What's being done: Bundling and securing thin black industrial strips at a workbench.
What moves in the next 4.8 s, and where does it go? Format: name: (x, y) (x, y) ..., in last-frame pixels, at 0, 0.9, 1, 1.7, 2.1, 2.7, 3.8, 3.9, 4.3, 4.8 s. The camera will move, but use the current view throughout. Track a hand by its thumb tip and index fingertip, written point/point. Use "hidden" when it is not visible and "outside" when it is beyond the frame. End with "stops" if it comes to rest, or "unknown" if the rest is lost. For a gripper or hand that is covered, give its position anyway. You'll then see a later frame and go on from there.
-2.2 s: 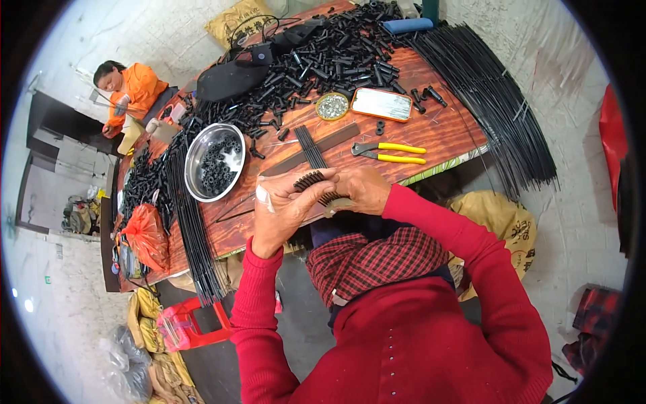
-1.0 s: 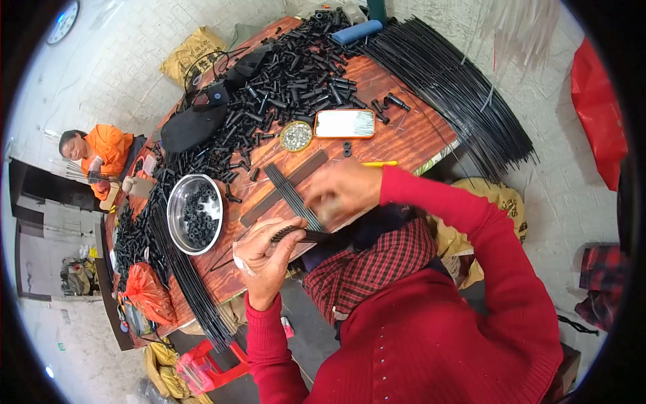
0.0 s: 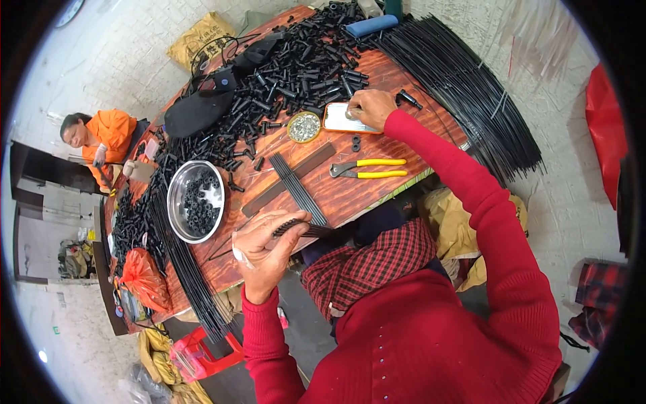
bundle of thin black ribs: (319, 221) (309, 236) (309, 236) (311, 236) (309, 239) (308, 243) (302, 220) (288, 196) (296, 191) (275, 196)
thin silver wire pin: hidden (314, 199) (313, 198) (314, 206) (308, 210) (310, 212) hidden hidden hidden hidden
left hand: (300, 227)/(300, 212) (305, 221)/(303, 207) (305, 221)/(303, 206) (312, 221)/(311, 206) (315, 223)/(310, 206) (316, 225)/(310, 208) (319, 222)/(317, 205) (327, 223)/(325, 210) (344, 233)/(333, 207) (332, 232)/(323, 207)
right hand: (352, 110)/(353, 108) (345, 188)/(322, 189) (345, 189)/(322, 191) (345, 194)/(317, 195) (338, 202)/(317, 198) (337, 204)/(318, 201) (309, 226)/(288, 207) (306, 229)/(287, 213) (303, 239)/(290, 230) (295, 252)/(284, 245)

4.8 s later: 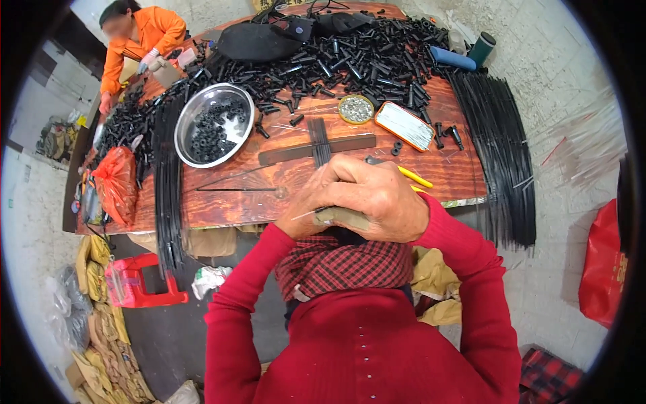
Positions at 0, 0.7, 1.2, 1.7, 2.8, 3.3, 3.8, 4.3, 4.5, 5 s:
bundle of thin black ribs: (322, 155) (327, 145) (300, 145) (332, 203) (330, 203) (330, 203) (329, 204) (325, 209) (327, 209) (315, 209)
thin silver wire pin: hidden hidden hidden (268, 205) (274, 218) (294, 224) (313, 229) (316, 268) (315, 277) (280, 275)
thin silver wire pin: hidden hidden hidden hidden hidden hidden hidden (321, 118) (321, 119) (303, 120)
left hand: (358, 215)/(362, 187) (325, 206)/(333, 184) (306, 218)/(310, 194) (341, 217)/(344, 171) (341, 218)/(340, 169) unknown
right hand: (332, 216)/(328, 203) (314, 216)/(315, 200) (293, 209)/(296, 191) (402, 120)/(400, 111) (407, 116)/(408, 115) (409, 114)/(408, 112) (365, 104)/(364, 98) (339, 121)/(327, 112) (344, 122)/(327, 112) (334, 126)/(317, 117)

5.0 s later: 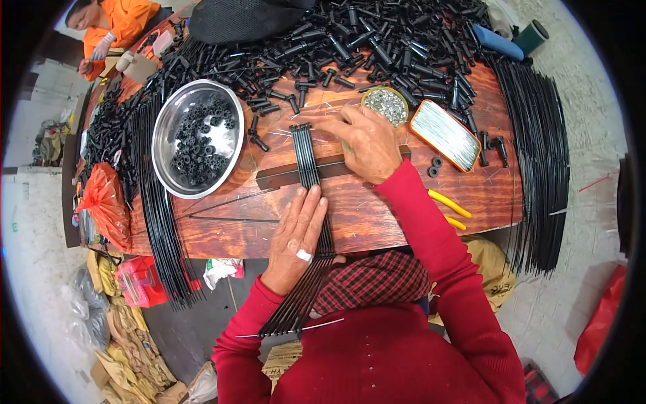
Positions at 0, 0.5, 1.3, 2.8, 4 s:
thin silver wire pin: (290, 330) (280, 345) (285, 352) hidden hidden
left hand: (344, 253)/(324, 198) (330, 244)/(315, 199) (331, 244)/(317, 199) unknown
right hand: (344, 134)/(320, 123) (334, 127)/(320, 116) (328, 129)/(311, 121) (325, 135)/(298, 121) (328, 135)/(294, 120)

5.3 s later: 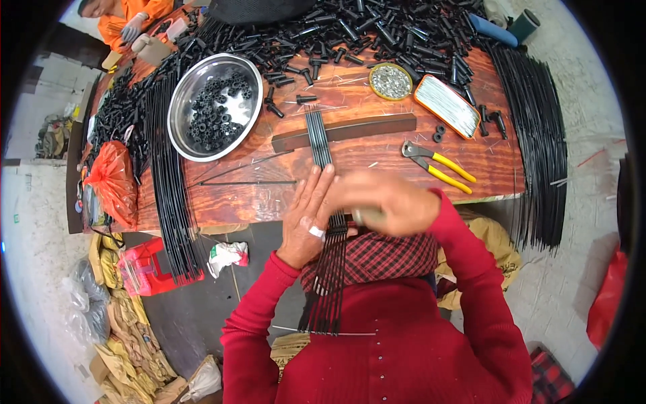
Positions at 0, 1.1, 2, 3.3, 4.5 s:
thin silver wire pin: (323, 332) (335, 298) (335, 309) (352, 317) hidden
left hand: (349, 222)/(339, 176) (346, 215)/(352, 183) (362, 232)/(353, 188) (366, 232)/(355, 187) unknown
right hand: (358, 215)/(331, 200) (354, 257)/(337, 249) (413, 152)/(405, 140) (451, 86)/(446, 83) (346, 110)/(339, 106)

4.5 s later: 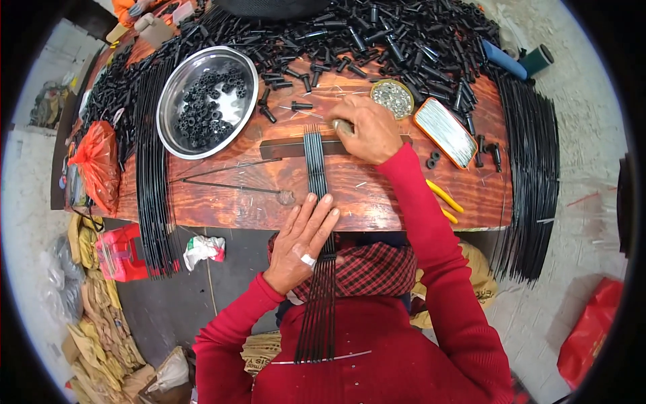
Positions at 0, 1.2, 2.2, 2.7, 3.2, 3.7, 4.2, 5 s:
thin silver wire pin: hidden hidden (319, 379) (317, 380) (314, 382) (316, 376) (317, 370) (305, 302)
thin silver wire pin: (319, 118) (316, 128) (314, 132) (315, 132) (316, 132) hidden hidden hidden
right hand: (341, 123)/(334, 117) (334, 124)/(327, 120) (320, 125)/(319, 120) (320, 125)/(320, 121) (317, 121)/(316, 118) (335, 124)/(332, 118) (339, 133)/(332, 124) (331, 284)/(319, 275)

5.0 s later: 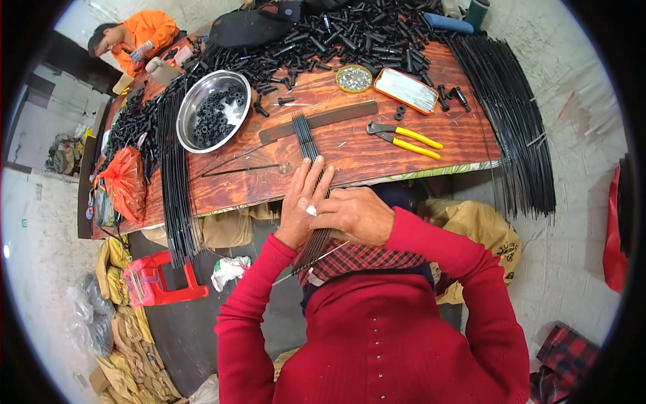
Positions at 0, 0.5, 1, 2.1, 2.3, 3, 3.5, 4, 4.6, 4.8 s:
bundle of thin black ribs: (323, 217) (325, 191) (328, 181) (380, 196) (379, 190) (384, 199) (392, 195) (396, 218) (389, 259) (386, 268)
thin silver wire pin: (312, 262) (311, 224) (319, 158) hidden hidden hidden hidden (468, 115) hidden hidden
thin silver wire pin: hidden hidden hidden (382, 270) (382, 262) (371, 266) (368, 270) (348, 285) (341, 291) (340, 292)
thin silver wire pin: hidden hidden hidden (382, 273) (382, 265) (370, 270) (367, 275) (344, 287) (336, 294) (336, 294)
left hand: (328, 200)/(331, 168) (302, 169)/(321, 140) (294, 130)/(309, 114) (363, 269)/(380, 261) (374, 258)/(385, 248) (372, 263)/(373, 254) (366, 272)/(369, 265) (346, 285)/(353, 280) (342, 294)/(351, 290) (341, 297)/(349, 294)
right hand: (331, 237)/(316, 224) (333, 232)/(325, 221) (341, 210)/(335, 198) (363, 101)/(380, 109) (367, 86)/(379, 95) (404, 85)/(411, 95) (429, 95)/(424, 98) (454, 143)/(444, 150) (380, 275)/(378, 254) (374, 281)/(386, 278)

